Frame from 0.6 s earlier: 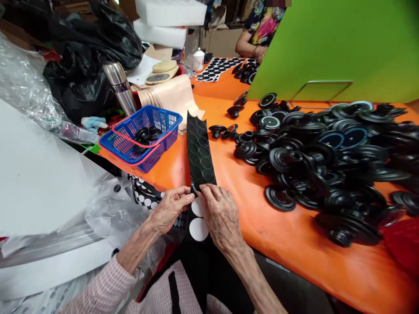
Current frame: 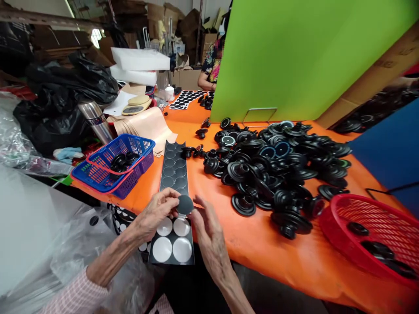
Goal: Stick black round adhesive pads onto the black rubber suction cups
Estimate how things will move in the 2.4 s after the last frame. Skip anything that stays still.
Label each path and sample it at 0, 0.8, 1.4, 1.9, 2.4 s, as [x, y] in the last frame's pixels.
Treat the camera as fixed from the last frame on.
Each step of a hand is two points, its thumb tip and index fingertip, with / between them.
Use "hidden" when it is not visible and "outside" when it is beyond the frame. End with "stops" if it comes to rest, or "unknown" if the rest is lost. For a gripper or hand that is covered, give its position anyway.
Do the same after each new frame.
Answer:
black round adhesive pad: [185, 205] [215, 214] [195, 210] [194, 209] [191, 210]
black rubber suction cup: hidden [201, 184] [193, 210] stops
left hand: [184, 200]/[182, 202] [200, 184]/[200, 177] [193, 219]/[195, 197] [194, 217]/[196, 198] [191, 210]/[192, 200]
right hand: [190, 212]/[187, 205] [224, 215]/[223, 205] [206, 209]/[203, 215] [205, 210]/[202, 215] [202, 211]/[200, 217]

